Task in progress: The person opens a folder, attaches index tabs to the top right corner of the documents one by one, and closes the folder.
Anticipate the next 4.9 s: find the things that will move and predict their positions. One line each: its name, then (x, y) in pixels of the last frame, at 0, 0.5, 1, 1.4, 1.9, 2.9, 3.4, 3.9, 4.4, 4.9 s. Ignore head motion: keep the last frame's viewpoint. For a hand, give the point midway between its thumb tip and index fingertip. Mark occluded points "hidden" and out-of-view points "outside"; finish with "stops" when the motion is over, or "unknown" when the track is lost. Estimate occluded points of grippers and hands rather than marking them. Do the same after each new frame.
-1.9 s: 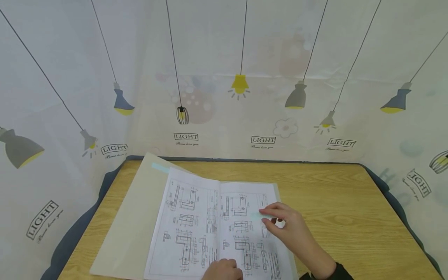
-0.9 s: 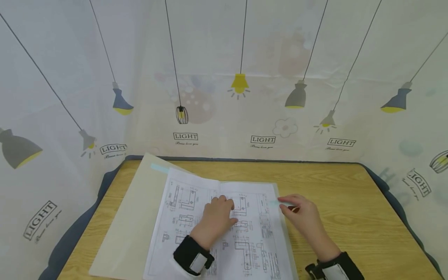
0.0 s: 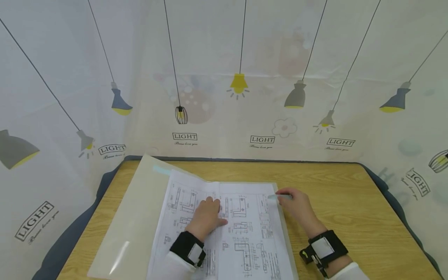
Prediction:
light blue index tab: (277, 197) (278, 184) (274, 187) stops
left hand: (224, 214) (224, 214) (224, 214) (224, 214) (224, 214) (224, 214) (224, 214) (224, 214) (224, 214) (250, 204)
right hand: (276, 192) (275, 180) (274, 182) (273, 183) (273, 184) (273, 185) (273, 185) (278, 189) stops

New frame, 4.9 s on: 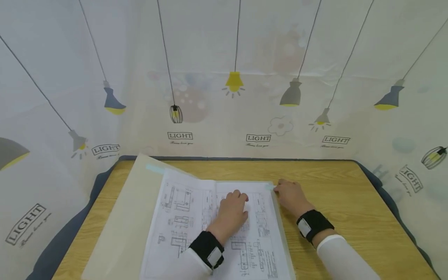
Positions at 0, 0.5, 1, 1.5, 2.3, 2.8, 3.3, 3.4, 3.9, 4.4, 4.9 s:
left hand: (247, 203) (266, 193) (270, 193) (268, 193) (267, 193) (267, 192) (264, 196) (263, 196) (244, 207) (218, 217) (214, 221)
right hand: (275, 189) (275, 189) (275, 189) (276, 188) (274, 187) (284, 191) stops

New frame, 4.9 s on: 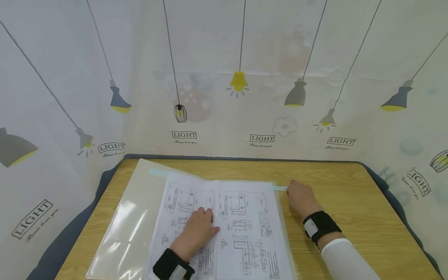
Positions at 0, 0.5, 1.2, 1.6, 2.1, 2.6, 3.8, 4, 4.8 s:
technical drawing page: (250, 229) (250, 229) (250, 229) (250, 229) (250, 229) (250, 229) (246, 224) (245, 220) (191, 218)
left hand: (217, 220) (218, 221) (218, 221) (218, 220) (217, 219) (236, 237) (250, 254) (245, 241) (168, 238)
right hand: (288, 192) (287, 190) (286, 196) (286, 224) stops

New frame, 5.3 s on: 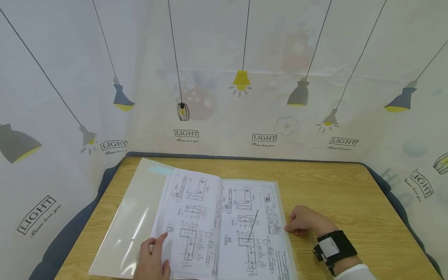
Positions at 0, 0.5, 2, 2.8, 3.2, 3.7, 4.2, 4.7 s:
left hand: (170, 242) (169, 246) (184, 253) (186, 253) (187, 250) (231, 239) (250, 216) (234, 213)

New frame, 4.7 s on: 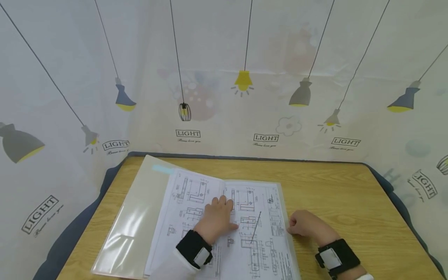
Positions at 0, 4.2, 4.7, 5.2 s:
left hand: (235, 213) (225, 215) stops

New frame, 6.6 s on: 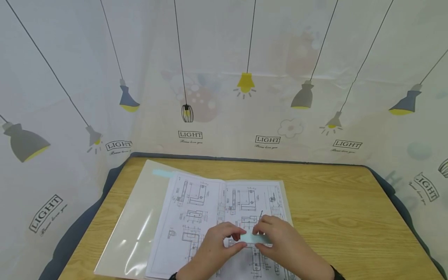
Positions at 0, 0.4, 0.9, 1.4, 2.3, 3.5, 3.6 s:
right hand: (253, 237) (257, 236) (256, 234) (251, 236) (249, 230) (251, 222) (252, 222)

